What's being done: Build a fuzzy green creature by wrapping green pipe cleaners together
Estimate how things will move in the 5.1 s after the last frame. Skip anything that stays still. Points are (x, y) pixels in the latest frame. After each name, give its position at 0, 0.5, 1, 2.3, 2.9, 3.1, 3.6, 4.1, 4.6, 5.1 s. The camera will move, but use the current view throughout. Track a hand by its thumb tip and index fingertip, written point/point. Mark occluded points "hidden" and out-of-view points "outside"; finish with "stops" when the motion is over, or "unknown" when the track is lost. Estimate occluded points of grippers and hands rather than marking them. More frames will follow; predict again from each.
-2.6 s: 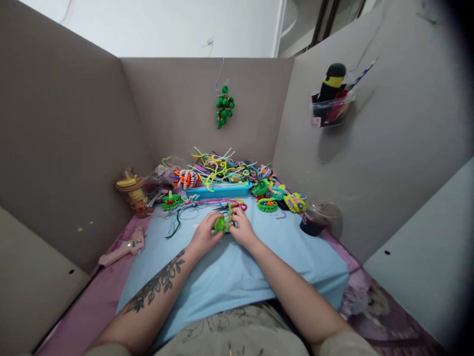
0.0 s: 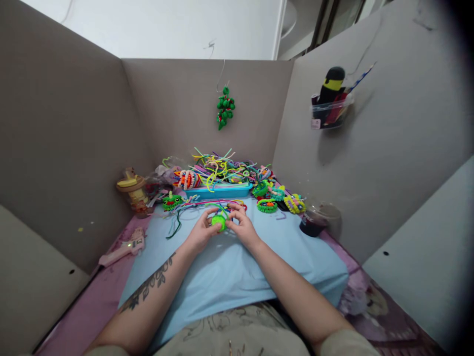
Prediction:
green pipe cleaner creature with multicolored frame: (220, 221) (224, 215) (220, 219) (223, 219) (225, 221) (225, 222) (226, 214) (223, 217) (228, 211) (221, 222)
left hand: (222, 224)/(217, 210) (224, 225)/(217, 212) (215, 218)/(212, 210) (224, 226)/(220, 216) (221, 227)/(227, 220) (221, 227)/(225, 224) (221, 225)/(213, 210) (223, 226)/(216, 210) (223, 227)/(212, 206) (220, 229)/(223, 215)
right hand: (225, 222)/(227, 221) (228, 216)/(230, 221) (225, 222)/(224, 216) (224, 221)/(229, 223) (225, 221)/(230, 225) (224, 223)/(229, 226) (230, 215)/(234, 220) (227, 219)/(231, 221) (231, 215)/(232, 216) (224, 227)/(220, 228)

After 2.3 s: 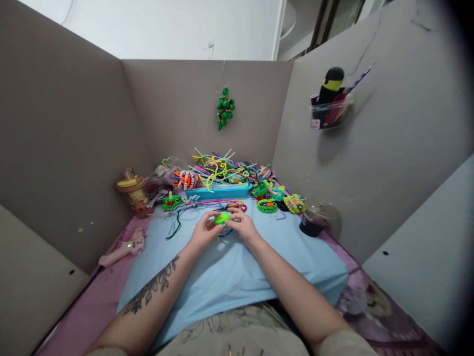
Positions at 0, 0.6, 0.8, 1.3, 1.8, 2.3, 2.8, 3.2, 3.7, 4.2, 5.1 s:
green pipe cleaner creature with multicolored frame: (223, 220) (225, 221) (225, 222) (226, 214) (223, 217) (228, 211) (221, 222) (217, 216) (217, 216) (221, 220) (220, 223)
left hand: (224, 226)/(220, 216) (221, 227)/(227, 221) (221, 227)/(225, 224) (222, 225)/(214, 210) (224, 227)/(216, 211) (223, 228)/(212, 206) (221, 229)/(223, 215) (219, 222)/(216, 212) (219, 221)/(217, 212) (220, 227)/(223, 214) (218, 228)/(222, 213)
right hand: (225, 221)/(229, 223) (225, 221)/(230, 225) (224, 223)/(229, 226) (230, 215)/(234, 220) (228, 219)/(231, 221) (231, 215)/(232, 216) (224, 227)/(220, 228) (235, 216)/(232, 211) (228, 218)/(229, 220) (233, 216)/(230, 213) (229, 225)/(221, 226)

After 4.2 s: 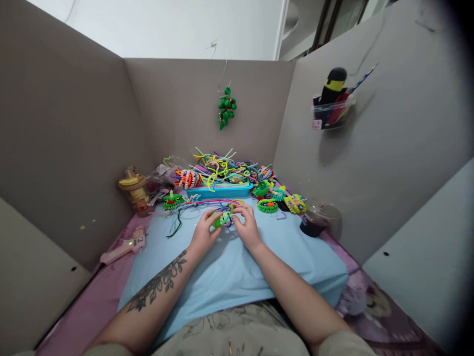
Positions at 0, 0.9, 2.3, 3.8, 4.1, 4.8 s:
left hand: (221, 226)/(223, 214) (219, 227)/(223, 212) (217, 217)/(214, 209) (220, 226)/(222, 225) (220, 227)/(222, 227) (221, 224)/(220, 220)
right hand: (234, 216)/(231, 213) (230, 224)/(222, 225) (226, 228)/(221, 230) (225, 223)/(221, 221) (225, 223)/(222, 223) (225, 222)/(223, 219)

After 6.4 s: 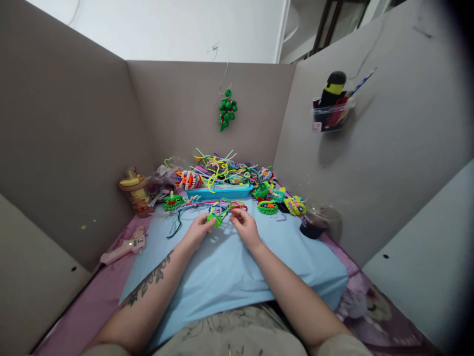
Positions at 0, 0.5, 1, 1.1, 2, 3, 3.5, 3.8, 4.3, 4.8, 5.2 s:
green pipe cleaner creature with multicolored frame: (216, 216) (219, 219) (219, 219) (218, 219) (220, 224) (225, 220) (224, 218) (225, 217) (223, 218) (221, 225) (219, 226)
left hand: (218, 219)/(217, 220) (222, 224)/(220, 224) (222, 223)/(218, 224) (223, 224)/(219, 223) (221, 224)/(220, 210) (219, 219)/(213, 208) (224, 223)/(219, 211) (222, 223)/(218, 211) (223, 225)/(222, 213) (223, 226)/(223, 217) (222, 226)/(223, 217)
right hand: (230, 217)/(230, 211) (227, 221)/(225, 221) (225, 224)/(223, 225) (225, 225)/(223, 227) (224, 226)/(225, 229) (231, 214)/(229, 218) (233, 212)/(226, 209) (234, 213)/(228, 215) (229, 222)/(227, 224) (236, 218)/(233, 211) (230, 222)/(224, 223)

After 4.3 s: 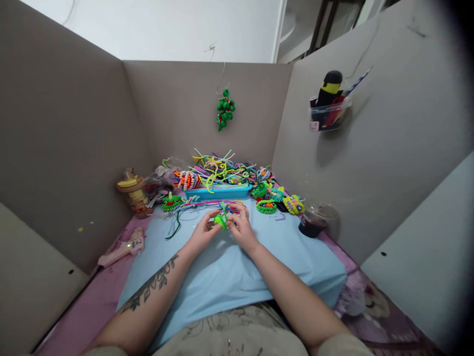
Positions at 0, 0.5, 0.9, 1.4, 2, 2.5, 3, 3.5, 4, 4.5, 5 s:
green pipe cleaner creature with multicolored frame: (221, 219) (219, 226) (218, 226) (218, 225) (217, 224) (217, 222) (212, 219) (214, 221) (215, 222) (215, 223) (210, 219)
left hand: (222, 225)/(221, 213) (222, 226)/(222, 217) (221, 226)/(222, 217) (219, 224)/(220, 216) (218, 223)/(219, 215) (216, 221)/(216, 214) (212, 217)/(211, 209) (217, 220)/(214, 212) (219, 222)/(216, 214) (220, 224)/(218, 215) (216, 221)/(210, 211)
right hand: (228, 222)/(226, 224) (235, 218)/(232, 210) (229, 222)/(223, 223) (225, 230)/(221, 228) (225, 230)/(220, 228) (224, 225)/(226, 223) (224, 230)/(220, 233) (222, 225)/(225, 219) (224, 224)/(222, 220) (223, 226)/(222, 226) (225, 227)/(223, 227)

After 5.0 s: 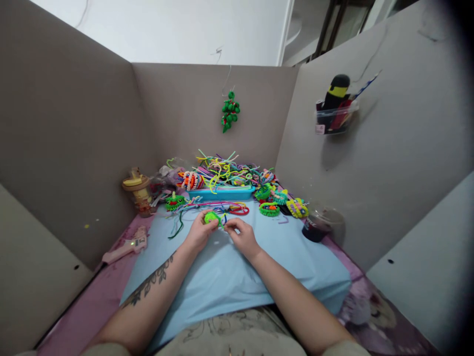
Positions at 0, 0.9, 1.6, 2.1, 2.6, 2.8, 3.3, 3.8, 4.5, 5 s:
green pipe cleaner creature with multicolored frame: (213, 220) (226, 225) (224, 215) (215, 212) (215, 207) (211, 208) (210, 189) (215, 177) (221, 177) (221, 179)
left hand: (219, 221)/(213, 212) (230, 232)/(229, 219) (225, 214)/(222, 209) unknown
right hand: (228, 228)/(226, 229) (229, 230)/(232, 229) (230, 214)/(230, 213) (220, 206)/(218, 208) (223, 204)/(218, 206) (224, 205)/(220, 204) (217, 184)/(218, 186) (221, 172)/(223, 176) (226, 175)/(228, 178) (225, 176)/(227, 180)

